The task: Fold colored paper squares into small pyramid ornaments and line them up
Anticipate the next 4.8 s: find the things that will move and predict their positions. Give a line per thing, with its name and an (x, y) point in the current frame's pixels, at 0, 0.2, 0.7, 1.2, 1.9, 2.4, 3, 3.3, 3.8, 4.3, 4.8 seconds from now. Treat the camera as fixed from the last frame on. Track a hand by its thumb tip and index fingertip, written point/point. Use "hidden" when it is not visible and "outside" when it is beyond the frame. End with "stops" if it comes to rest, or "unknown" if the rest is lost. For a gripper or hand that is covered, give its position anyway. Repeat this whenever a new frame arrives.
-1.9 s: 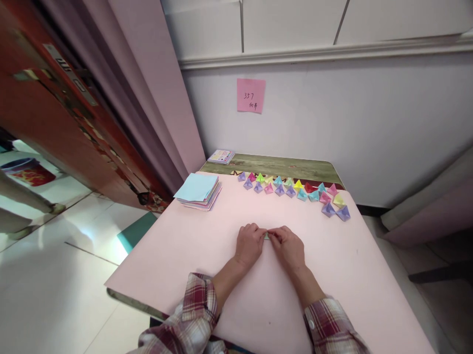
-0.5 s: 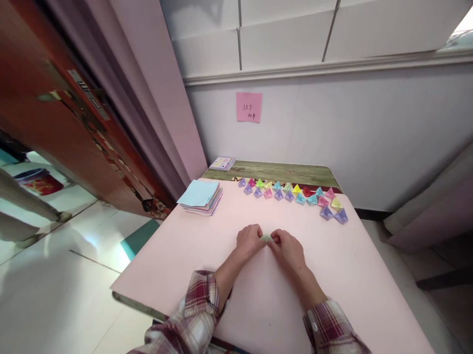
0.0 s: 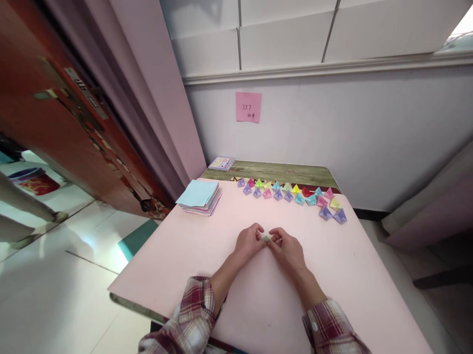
light green origami paper: (266, 237) (268, 230) (267, 210) (254, 205) (254, 205) (260, 197) (257, 197) (252, 196) (252, 199) (251, 199) (249, 197)
left hand: (266, 242)/(265, 235) (269, 236)/(266, 237) (269, 218)/(268, 223) (263, 214)/(262, 220) (262, 215)/(260, 223) (264, 217)/(268, 216) (265, 216)/(267, 216) (261, 213)/(262, 219) (264, 219)/(263, 221) (264, 221)/(260, 213) (264, 220)/(263, 222)
right hand: (270, 241)/(271, 237) (271, 233)/(272, 235) (274, 225)/(276, 233) (268, 215)/(269, 220) (266, 217)/(266, 225) (276, 213)/(276, 216) (272, 214)/(270, 216) (270, 215)/(267, 218) (267, 219)/(269, 220) (264, 219)/(265, 218) (267, 221)/(263, 218)

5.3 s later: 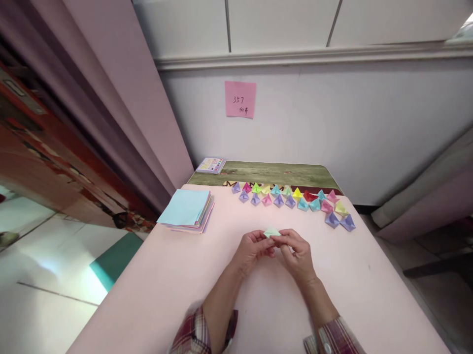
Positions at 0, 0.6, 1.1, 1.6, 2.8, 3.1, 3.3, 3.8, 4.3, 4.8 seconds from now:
light green origami paper: (271, 233) (270, 236) (270, 235) (270, 238) (266, 238) (266, 238) (263, 233) (266, 244) (269, 240) (271, 239)
left hand: (275, 241)/(274, 238) (277, 243)/(274, 243) (275, 241)/(267, 237) (269, 236)/(268, 241) (262, 229)/(263, 252) (252, 229)/(256, 228) (257, 238)/(266, 225) (276, 246)/(274, 245) (267, 243)/(269, 241) (262, 239)/(266, 240)
right hand: (282, 244)/(271, 238) (274, 241)/(270, 231) (273, 239)/(270, 238) (272, 238)/(270, 242) (282, 230)/(278, 248) (288, 231)/(285, 245) (279, 233)/(280, 241) (284, 231)/(283, 237) (272, 246)/(273, 243) (281, 241)/(280, 244)

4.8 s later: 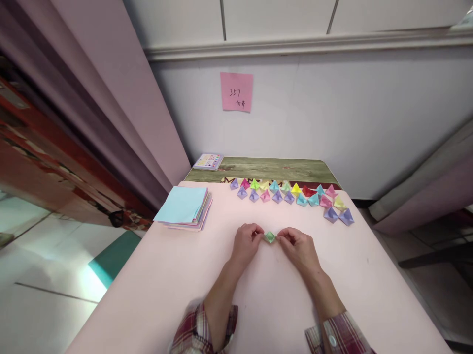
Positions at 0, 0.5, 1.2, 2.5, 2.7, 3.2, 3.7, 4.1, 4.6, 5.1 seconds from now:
left hand: (260, 235)/(264, 236) (260, 236)/(269, 238) (266, 238)/(266, 241) (264, 239)/(268, 237) (264, 238)/(268, 240) (266, 233)/(269, 241) (266, 237)/(269, 240) (267, 240)/(269, 243) (268, 237)/(271, 241) (233, 237)/(237, 238)
right hand: (280, 237)/(279, 240) (280, 238)/(272, 237) (276, 238)/(279, 243) (274, 239)/(274, 242) (275, 238)/(274, 241) (277, 236)/(273, 241) (275, 238)/(273, 241) (280, 240)/(276, 241) (277, 237)/(274, 239) (298, 229)/(296, 233)

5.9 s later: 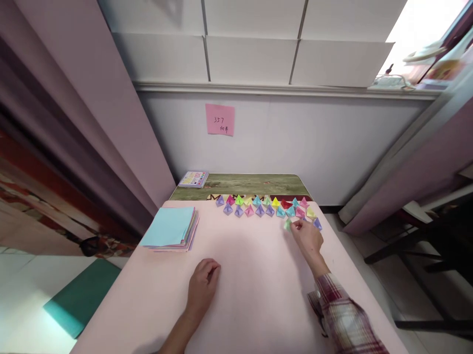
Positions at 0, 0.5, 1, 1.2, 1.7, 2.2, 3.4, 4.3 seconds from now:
light blue origami paper: (169, 226) (169, 226) (169, 226) (169, 226) (172, 228) (197, 220) (250, 261) (249, 261)
left hand: (219, 267)/(221, 271) (218, 268)/(221, 271) (204, 263)/(205, 262) (175, 249)/(173, 243) (168, 247)/(172, 248) (196, 247)/(203, 239) (235, 275)/(239, 273) (231, 272)/(241, 267)
right hand: (294, 225)/(293, 228) (302, 221)/(304, 230) (279, 256)/(279, 260) (279, 258)/(280, 261) (279, 259)/(280, 263) (279, 258)/(279, 263) (268, 275)/(264, 261) (253, 260)/(259, 247)

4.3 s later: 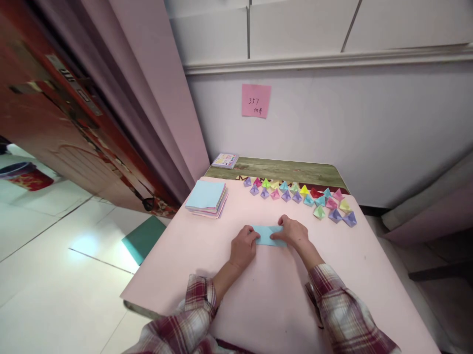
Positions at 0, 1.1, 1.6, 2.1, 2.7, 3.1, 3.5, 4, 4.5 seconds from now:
light blue origami paper: (269, 236) (263, 233) (265, 239) (268, 238) (265, 243) (262, 239) (263, 243) (275, 256) (273, 257)
left hand: (252, 240)/(261, 238) (262, 229)/(261, 228) (270, 243)/(266, 237) (269, 240)/(266, 246) (267, 243)/(262, 252) (265, 245)/(264, 249) (270, 250)/(262, 244) (278, 262)/(274, 256) (272, 256)/(265, 248)
right hand: (273, 236)/(280, 226) (289, 243)/(290, 225) (285, 247)/(280, 238) (284, 244)/(282, 244) (286, 245)/(283, 250) (286, 245)/(284, 250) (278, 252)/(280, 242) (278, 252)/(275, 247) (281, 255)/(280, 237)

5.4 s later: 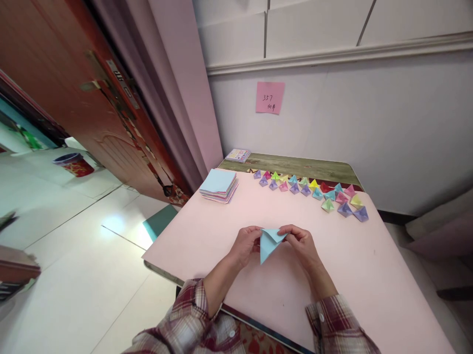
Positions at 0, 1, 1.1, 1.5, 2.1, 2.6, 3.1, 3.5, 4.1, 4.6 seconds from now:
light blue origami paper: (270, 243) (276, 234) (277, 234) (272, 232) (273, 234) (272, 235) (269, 236) (276, 232) (273, 235) (272, 239)
left hand: (266, 231)/(267, 235) (266, 229)/(262, 225) (270, 231)/(270, 231) (272, 232)/(271, 231) (273, 232)/(274, 233) (272, 228)/(271, 232) (268, 236)/(269, 235) (268, 236)/(275, 231) (265, 236)/(273, 230) (265, 238)/(270, 231)
right hand: (286, 236)/(280, 235) (278, 229)/(281, 237) (277, 230)/(280, 236) (277, 229)/(273, 230) (273, 231)/(274, 234) (275, 230)/(273, 234) (277, 235)/(273, 234) (276, 234)/(276, 229) (280, 235)/(276, 230) (281, 238)/(274, 229)

